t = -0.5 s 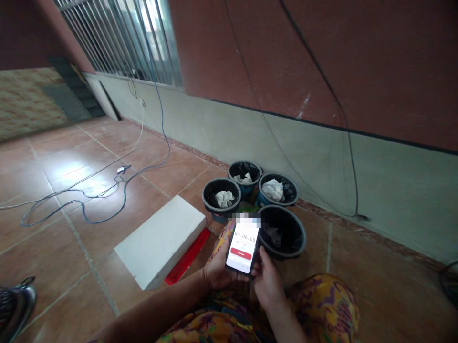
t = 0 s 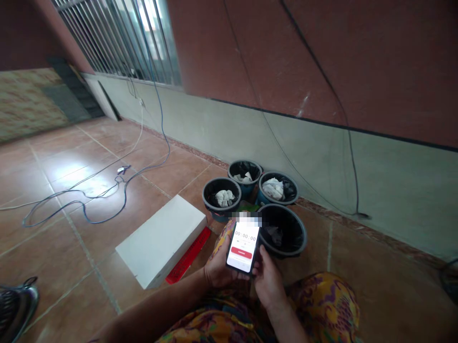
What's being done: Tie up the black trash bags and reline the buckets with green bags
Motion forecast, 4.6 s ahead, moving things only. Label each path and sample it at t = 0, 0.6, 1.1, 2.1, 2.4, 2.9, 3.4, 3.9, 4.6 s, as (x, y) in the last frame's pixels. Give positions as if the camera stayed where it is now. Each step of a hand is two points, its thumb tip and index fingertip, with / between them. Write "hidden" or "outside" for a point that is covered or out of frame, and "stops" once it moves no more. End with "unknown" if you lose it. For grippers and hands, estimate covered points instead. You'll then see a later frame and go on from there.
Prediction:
smartphone: (243, 245) (243, 244) (243, 244) (244, 244) (244, 245) (210, 228) (178, 244) (179, 245) (174, 241)
left hand: (228, 235)/(258, 252) (227, 235)/(257, 253) (228, 235)/(257, 254) (228, 234)/(257, 253) (228, 235)/(256, 252) (198, 229)/(220, 232) (168, 247)/(185, 242) (168, 252)/(184, 245) (188, 259)/(189, 260)

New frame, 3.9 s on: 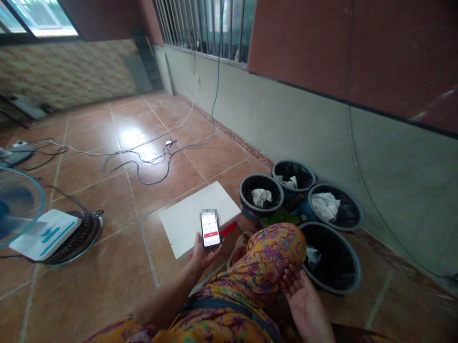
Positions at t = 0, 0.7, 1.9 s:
smartphone: (210, 229) (208, 224) (230, 206)
blue plastic bucket: (326, 262) (326, 262) (319, 255)
left hand: (201, 232)/(215, 231) (218, 247)/(219, 249) (312, 223)/(309, 224)
right hand: (298, 270)/(292, 268) (307, 279)/(298, 275) unknown

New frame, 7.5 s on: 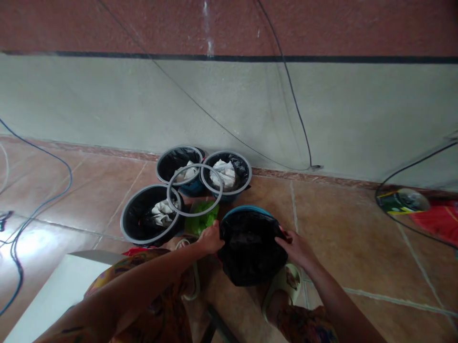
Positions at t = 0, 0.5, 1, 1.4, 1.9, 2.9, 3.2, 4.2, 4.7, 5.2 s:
black trash bag with red drawstring: (250, 248) (251, 241) (250, 240) (249, 240) (242, 241) (242, 245) (244, 247) (250, 255) (248, 247) (251, 260)
left hand: (221, 242)/(219, 229) (215, 235)/(216, 236) unknown
right hand: (277, 238)/(280, 236) (294, 229)/(291, 228) (289, 221)/(286, 222) (300, 216)/(295, 218) (244, 235)/(248, 216) (244, 232)/(245, 229) (250, 226)/(249, 230) (276, 212)/(271, 211) (287, 210)/(283, 210) (256, 220)/(249, 220)

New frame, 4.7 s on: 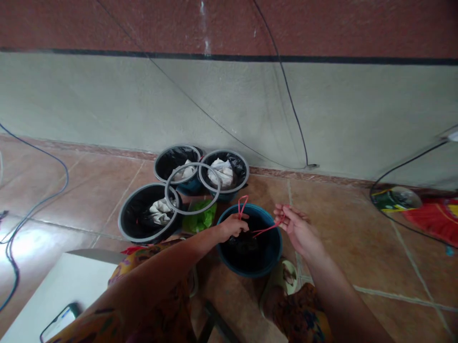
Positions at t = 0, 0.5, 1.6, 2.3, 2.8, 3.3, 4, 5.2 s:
black trash bag with red drawstring: (245, 244) (247, 256) (252, 250) (249, 250) (249, 246) (248, 243) (244, 239) (248, 252)
left hand: (248, 231)/(249, 219) (261, 247)/(255, 255) (248, 244)/(258, 245) (251, 237)/(262, 231) (248, 228)/(249, 233) (239, 225)/(241, 228) (249, 210)/(247, 223) unknown
right hand: (283, 207)/(279, 207) (252, 217)/(246, 217) (264, 236)/(253, 224) (249, 235)/(249, 236) (259, 229)/(259, 232) (280, 225)/(280, 229) (276, 213)/(274, 216) (252, 221)/(249, 217)

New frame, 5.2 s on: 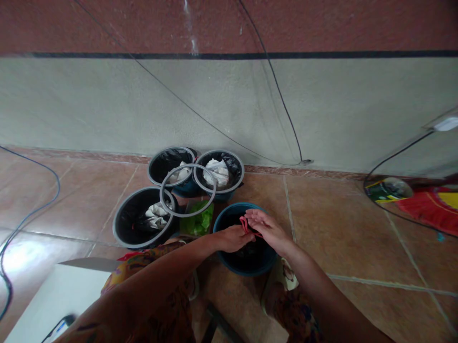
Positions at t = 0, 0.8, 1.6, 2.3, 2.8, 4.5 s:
black trash bag with red drawstring: (245, 252) (244, 248) (243, 247) (246, 247) (246, 247) (257, 230)
right hand: (248, 221)/(245, 216) (254, 238)/(254, 242) (249, 234)/(248, 236) (248, 226)/(244, 229) (249, 226)/(248, 231) (285, 204)/(282, 196)

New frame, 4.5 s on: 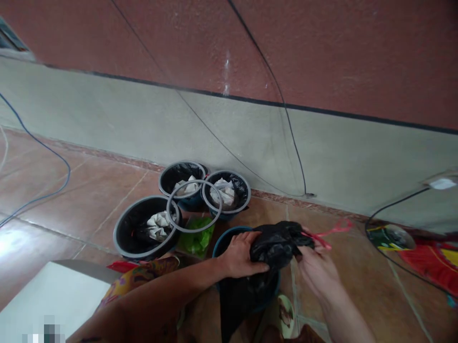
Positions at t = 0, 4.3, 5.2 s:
black trash bag with red drawstring: (263, 259) (258, 218) (258, 218)
green plastic bag: (196, 236) (289, 274) (249, 270)
right hand: (294, 237)/(291, 228) (244, 309)/(235, 292) (283, 266)/(279, 267)

